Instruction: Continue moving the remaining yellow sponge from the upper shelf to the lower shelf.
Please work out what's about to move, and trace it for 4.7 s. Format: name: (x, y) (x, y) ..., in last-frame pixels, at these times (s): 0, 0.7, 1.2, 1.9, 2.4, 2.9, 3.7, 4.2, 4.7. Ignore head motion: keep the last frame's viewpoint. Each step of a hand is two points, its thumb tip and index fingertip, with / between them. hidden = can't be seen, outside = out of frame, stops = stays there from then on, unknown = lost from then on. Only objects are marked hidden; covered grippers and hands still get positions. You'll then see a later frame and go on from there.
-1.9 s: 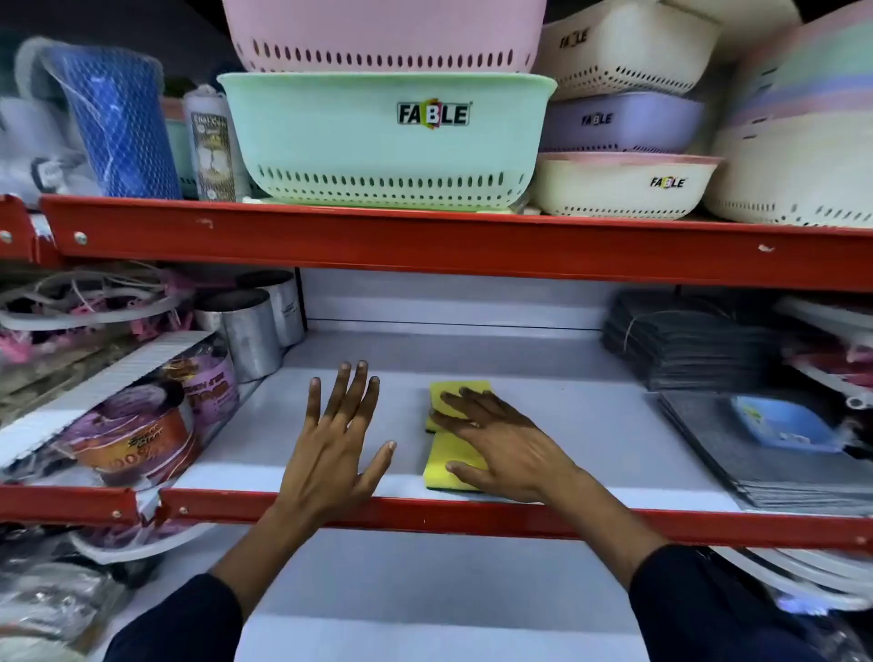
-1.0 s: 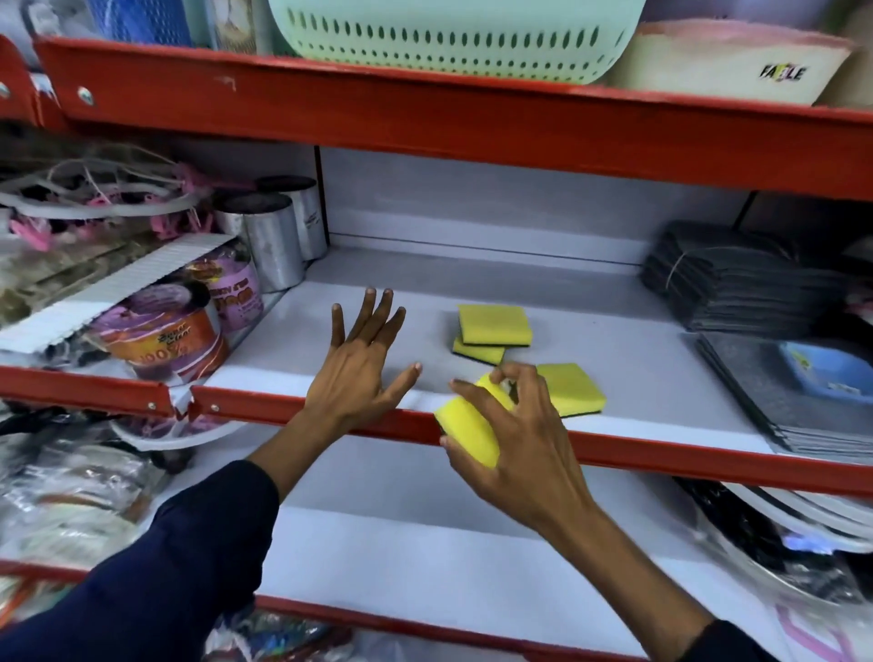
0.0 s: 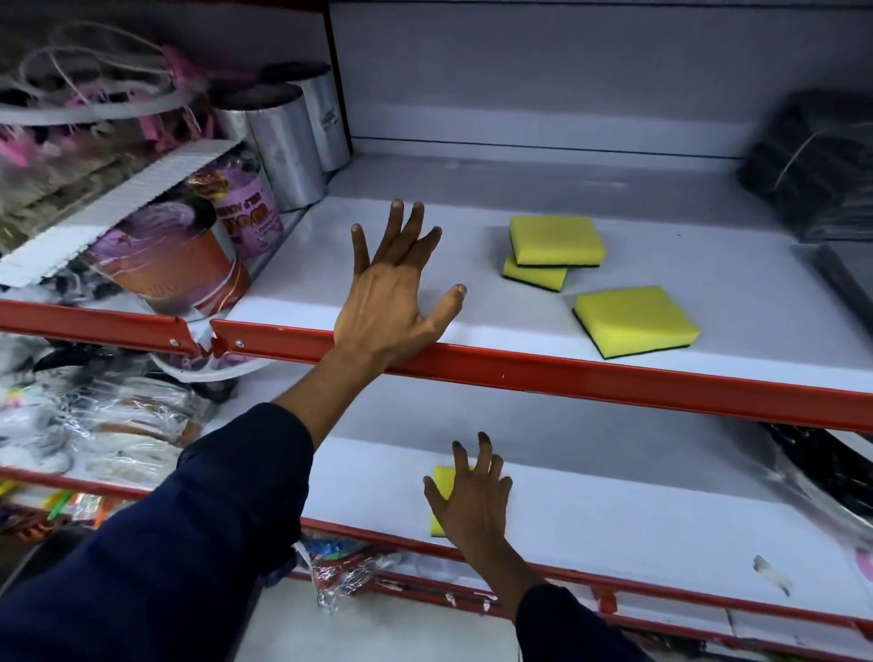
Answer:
yellow sponge: (634, 321) (634, 321) (639, 292) (540, 495) (504, 510) (511, 512) stops
yellow sponge: (557, 240) (557, 240) (557, 240) (557, 240) (557, 240) (557, 240) (537, 230) (585, 289) (594, 505)
right hand: (426, 478)/(457, 448) (571, 312)/(611, 272) (592, 296)/(636, 236) (525, 530)/(508, 468) (492, 547)/(484, 476) (516, 444)/(511, 400) (500, 239)/(540, 192) (563, 329)/(558, 255) (589, 549)/(559, 504)

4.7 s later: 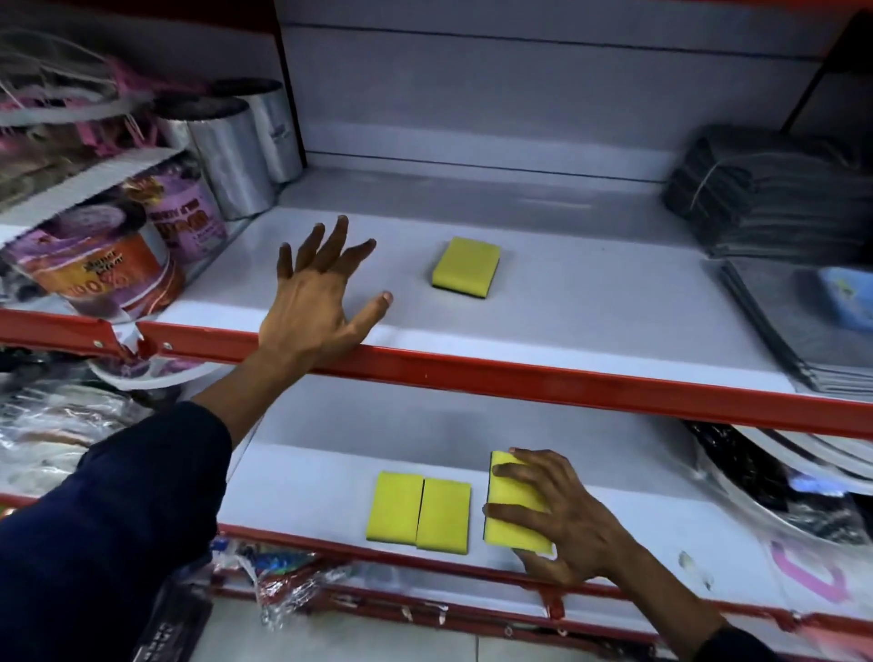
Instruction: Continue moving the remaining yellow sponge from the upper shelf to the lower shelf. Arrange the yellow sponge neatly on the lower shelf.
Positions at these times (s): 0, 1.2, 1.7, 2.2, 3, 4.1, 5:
yellow sponge: (518, 502) (509, 517) (509, 517) (509, 517) (509, 517) (509, 517) (502, 535)
yellow sponge: (467, 266) (467, 266) (455, 259) (534, 279) (586, 514) (570, 522) (562, 544)
left hand: (384, 293)/(368, 241) (385, 295)/(370, 242) (386, 294)/(371, 239) (386, 298)/(373, 243) (389, 300)/(374, 253) (534, 501)/(551, 456) (502, 557)/(508, 519)
right hand: (511, 545)/(484, 502) (487, 327)/(502, 283) (421, 280)/(457, 231) (490, 316)/(522, 232) (551, 539)/(570, 483) (573, 529)/(564, 496) (560, 557)/(552, 522)

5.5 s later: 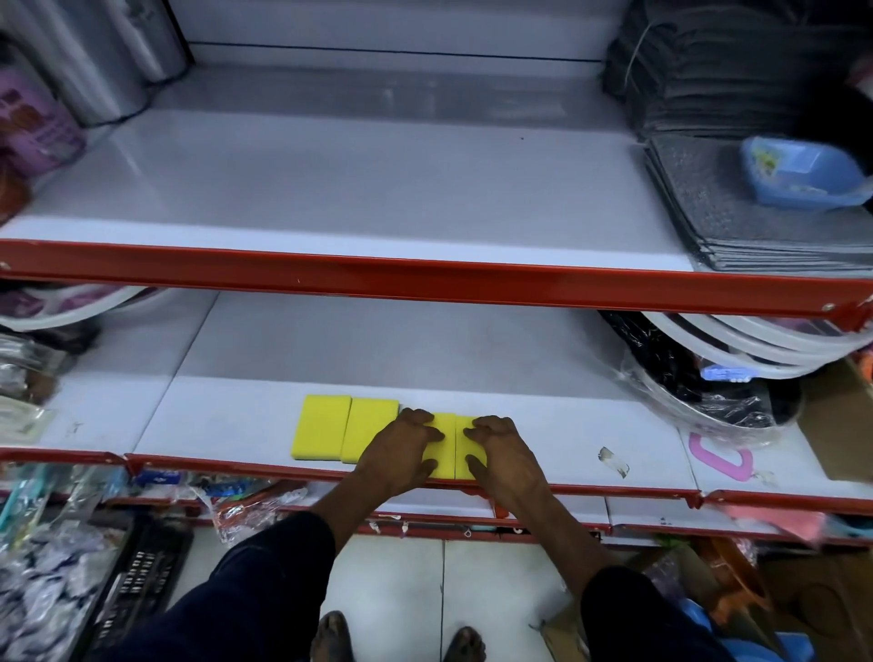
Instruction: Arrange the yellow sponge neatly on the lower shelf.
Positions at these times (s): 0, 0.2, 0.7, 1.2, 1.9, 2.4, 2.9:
yellow sponge: (367, 429) (367, 429) (375, 437) stops
left hand: (433, 469)/(435, 437) (434, 459)/(438, 429) (357, 451)/(376, 413) (374, 457)/(385, 419) (311, 447)/(327, 404) (309, 460)/(330, 421) (326, 460)/(338, 419)
right hand: (470, 458)/(470, 431) (470, 457)/(469, 429) (477, 463)/(472, 431) (475, 464)/(471, 431) (429, 461)/(423, 427) (427, 470)/(421, 435) (427, 470)/(423, 432)

